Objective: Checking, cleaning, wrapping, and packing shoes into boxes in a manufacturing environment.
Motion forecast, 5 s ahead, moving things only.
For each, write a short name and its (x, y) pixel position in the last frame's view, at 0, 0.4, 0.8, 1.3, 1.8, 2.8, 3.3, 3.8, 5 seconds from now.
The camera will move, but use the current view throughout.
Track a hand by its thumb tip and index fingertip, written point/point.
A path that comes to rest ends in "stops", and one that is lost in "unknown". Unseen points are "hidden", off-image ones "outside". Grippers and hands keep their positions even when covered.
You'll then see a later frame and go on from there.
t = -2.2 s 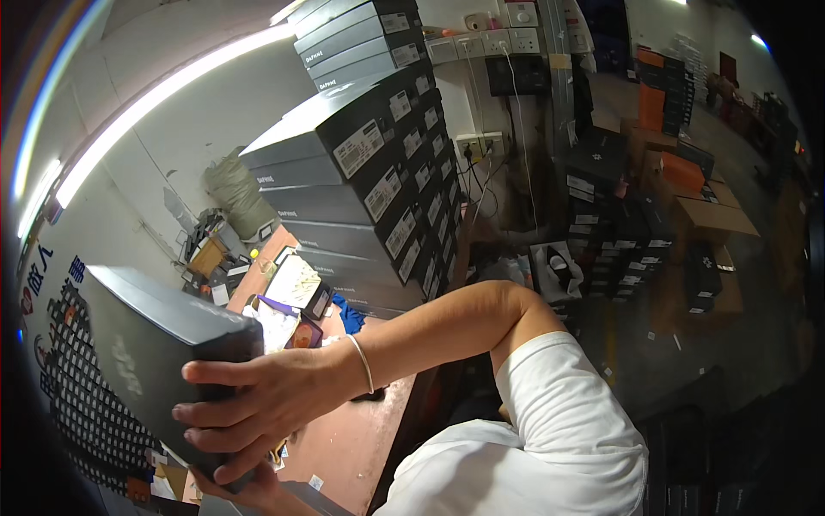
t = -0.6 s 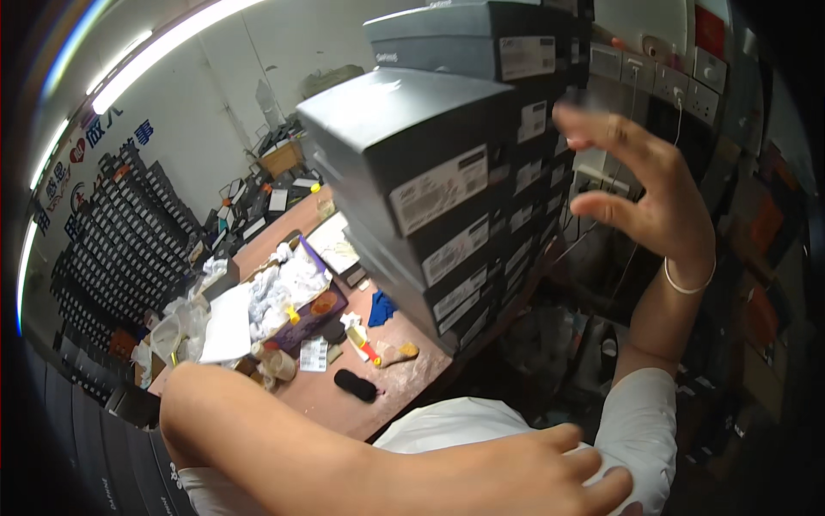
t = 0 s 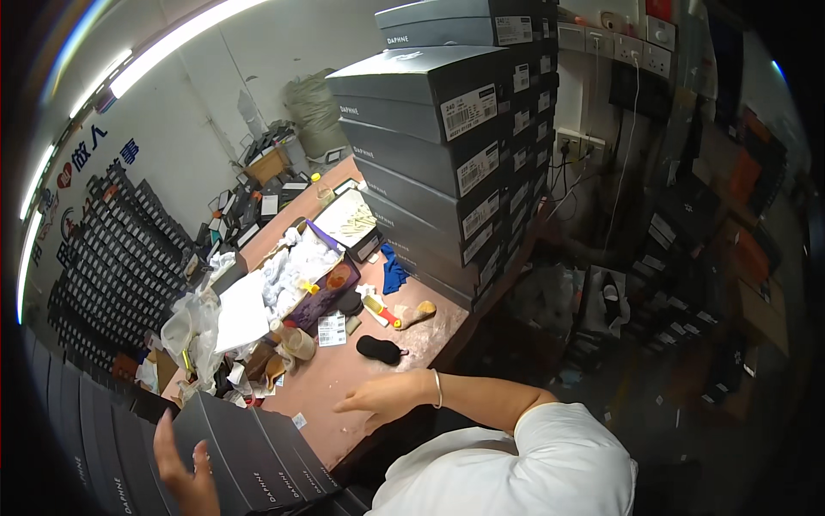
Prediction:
dark grey shoebox lid with white logo: (219, 454) (214, 468) (232, 455) (332, 409) (341, 401) (320, 386) stops
dark grey shoebox base: (264, 458) (248, 462) (241, 458) (341, 413) (346, 407) (324, 389) (324, 389) (324, 389) hidden
dark grey shoebox lid with white logo: hidden hidden hidden hidden hidden hidden hidden (179, 190) (321, 331)
dark grey shoebox base: hidden hidden hidden hidden hidden hidden hidden (195, 169) (306, 393)
left hand: (197, 442)/(169, 422) (213, 493)/(200, 495) (232, 480)/(230, 489) (345, 434)/(339, 439) (348, 423)/(334, 423) (388, 382)/(383, 377) (389, 361)/(383, 355) (311, 337)/(343, 320) (293, 410)/(293, 404)
right hand: (371, 432)/(337, 408) (313, 458)/(290, 436) (286, 423)/(281, 417) (364, 399)/(365, 391) (363, 354)/(361, 347) (540, 22)/outside unknown

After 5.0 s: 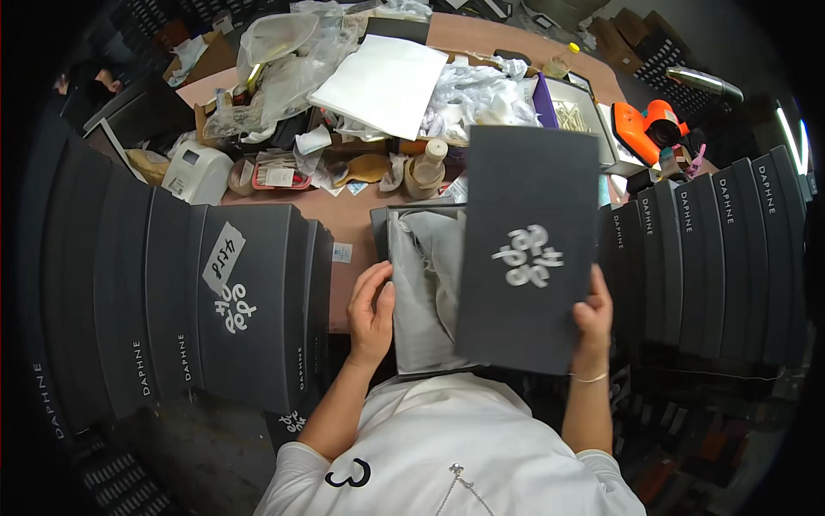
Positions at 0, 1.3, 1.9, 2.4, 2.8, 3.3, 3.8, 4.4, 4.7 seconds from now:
dark grey shoebox lid with white logo: (528, 252) (545, 253) stops
black high-heeled shoe: hidden hidden (431, 229) (553, 314) (564, 313) (550, 298) (543, 300) (540, 304) (543, 309)
white fabric dust bag: (432, 284) (401, 238) (394, 274) (461, 283) (481, 278) (473, 300) (513, 252) (478, 331) (479, 351)
left hand: (394, 288)/(393, 272) (404, 295)/(427, 285) (386, 300)/(384, 279) (401, 334)/(392, 273) (400, 306)/(403, 254) (417, 245)/(428, 229) (473, 225)/(484, 216) (497, 278)/(504, 270) (495, 312)/(504, 306)
right hand: (572, 305)/(578, 254) (462, 258)/(483, 212) (479, 334)/(488, 276) (569, 308)/(549, 286) (606, 318)/(591, 296) (608, 312)/(595, 290) (605, 318)/(594, 296) stops

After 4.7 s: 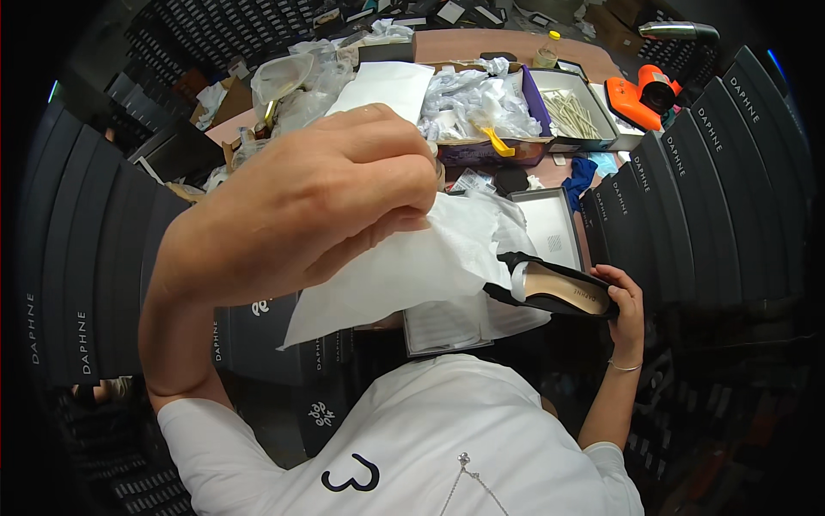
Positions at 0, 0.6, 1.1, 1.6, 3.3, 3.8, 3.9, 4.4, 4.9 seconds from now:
black high-heeled shoe: (547, 284) (549, 283) (555, 285) (566, 237) (547, 247) (539, 262) (532, 268) (523, 277) (508, 275)
white fabric dust bag: (406, 271) (384, 246) (337, 191) (446, 261) (445, 170) (460, 230) stops
left hand: (409, 232)/(404, 220) (360, 111)/(355, 130) (262, 89)/(305, 89) (499, 278)/(488, 283) (457, 256)/(467, 248) (466, 323)/(459, 302) (479, 311)/(465, 271) (512, 308)/(488, 244) (497, 282)/(480, 246)
right hand: (612, 287)/(598, 267) (617, 290)/(604, 267) (631, 292)/(616, 270) (611, 283)/(592, 260) (587, 285)/(539, 272) (577, 335)/(528, 304) (571, 341)/(522, 309) (556, 353)/(511, 317) (550, 349)/(517, 320)

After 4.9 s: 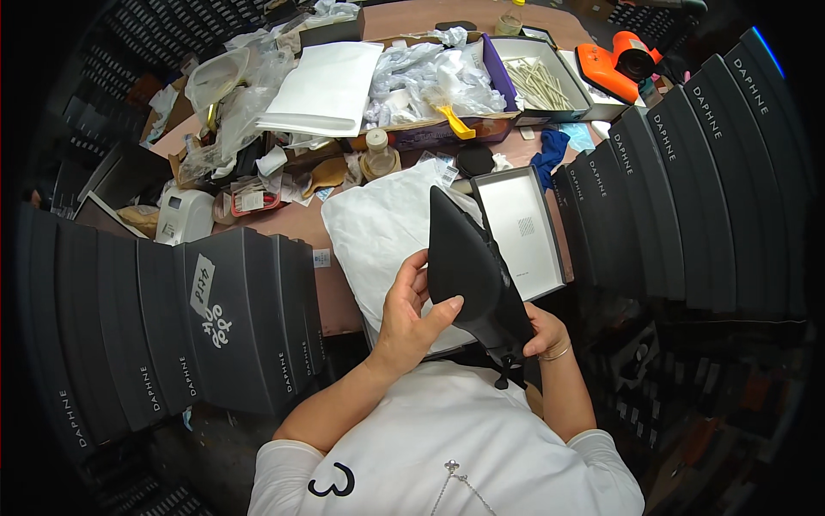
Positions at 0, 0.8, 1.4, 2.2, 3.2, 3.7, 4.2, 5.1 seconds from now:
black high-heeled shoe: (473, 280) (497, 260) (500, 273) (456, 296) (436, 356) (445, 313) (416, 261) hidden
white fabric dust bag: (391, 252) (402, 257) (391, 264) (391, 248) (373, 307) (384, 272) (396, 273) (350, 282)
left hand: (459, 300)/(438, 252) (425, 340)/(411, 286) (355, 302)/(356, 277) (386, 281)/(391, 253) (419, 380)/(423, 330) (386, 324)/(396, 296) (429, 386)/(451, 376) (359, 308)/(369, 279)
right hand: (526, 354)/(488, 322) (550, 323)/(495, 298) (550, 330)/(499, 311) (525, 293)/(476, 313) (471, 370)/(441, 347) (497, 342)/(463, 316) (440, 325)/(427, 287) (355, 457)/(284, 433)

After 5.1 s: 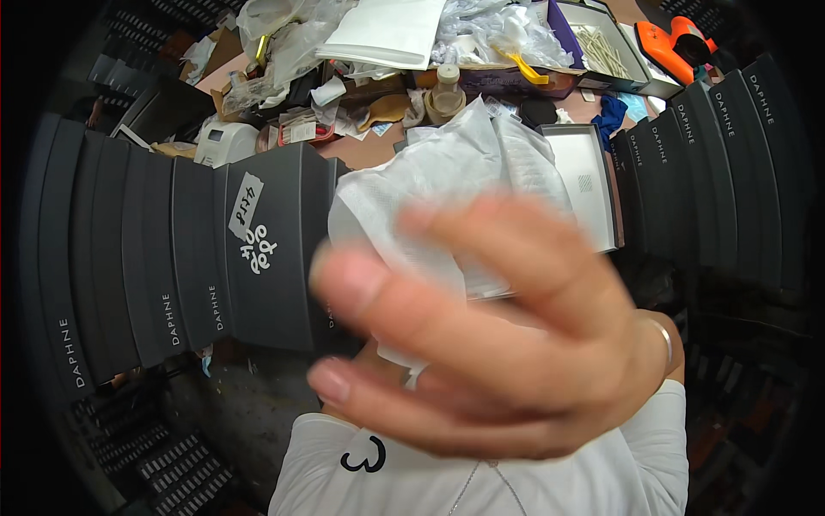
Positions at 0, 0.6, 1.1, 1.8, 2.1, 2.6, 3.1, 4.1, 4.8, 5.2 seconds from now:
dark grey shoebox lid with white logo: (579, 184) (579, 184) (579, 184) (579, 181) (581, 194) (648, 191) (471, 213) hidden hidden hidden
black high-heeled shoe: hidden hidden (377, 215) (460, 211) hidden hidden hidden hidden hidden hidden
white fabric dust bag: (419, 206) (462, 197) (377, 222) (460, 214) (467, 196) (461, 192) hidden hidden hidden hidden
white foam wrapping sheet: (528, 168) (528, 168) (528, 168) (528, 168) (528, 168) (501, 164) hidden hidden hidden hidden
left hand: (428, 234)/(435, 210) (441, 267)/(428, 227) (390, 293)/(361, 241) (491, 217)/(471, 195) (501, 216)/(477, 194) (555, 265)/(524, 249) (433, 230)/(411, 211) unknown
right hand: (442, 389)/(374, 346) (468, 275)/(419, 232) (506, 288)/(475, 265) (589, 235)/(589, 230) (550, 212)/(553, 196) (677, 221)/(691, 193) (505, 236)/(504, 233) unknown

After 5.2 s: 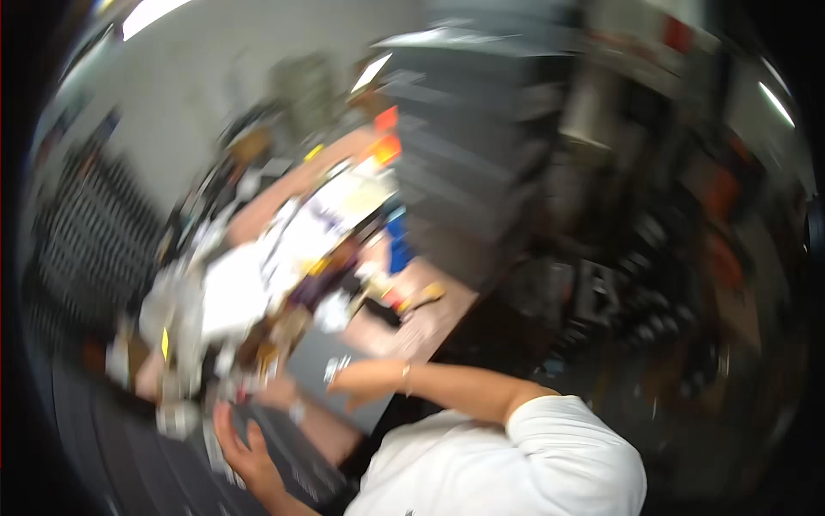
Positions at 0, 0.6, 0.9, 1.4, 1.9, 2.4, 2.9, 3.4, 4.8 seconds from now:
dark grey shoebox lid with white logo: (338, 372) (346, 373) (354, 363) (295, 407) stops
dark grey shoebox base: (339, 379) (352, 377) (360, 368) (348, 369) stops
clear plastic bag: hidden hidden hidden (335, 364) (342, 363) (335, 366) (332, 364) (354, 364) (370, 353)
silver high-heeled shoe: hidden hidden hidden (341, 364) (341, 364) (341, 364) (345, 357) (367, 364) (371, 360)
silver high-heeled shoe: hidden hidden hidden (367, 389) (367, 389) (367, 389) (367, 389) (367, 389) (342, 377)
left hand: (247, 422)/(224, 401) (368, 428)/(353, 426) (365, 403)/(368, 405) (342, 412)/(320, 402) (358, 394)/(341, 387) (329, 377)/(330, 377) (363, 365)/(359, 363) (327, 384)/(322, 381) (362, 414)/(331, 396)
right hand: (356, 404)/(335, 388) (392, 368)/(391, 341) (395, 346)/(398, 344) (393, 382)/(375, 366) (371, 362)/(366, 357) (376, 369)/(367, 358) (370, 376)/(362, 368) (409, 386)/(393, 364) (381, 338)/(390, 340)

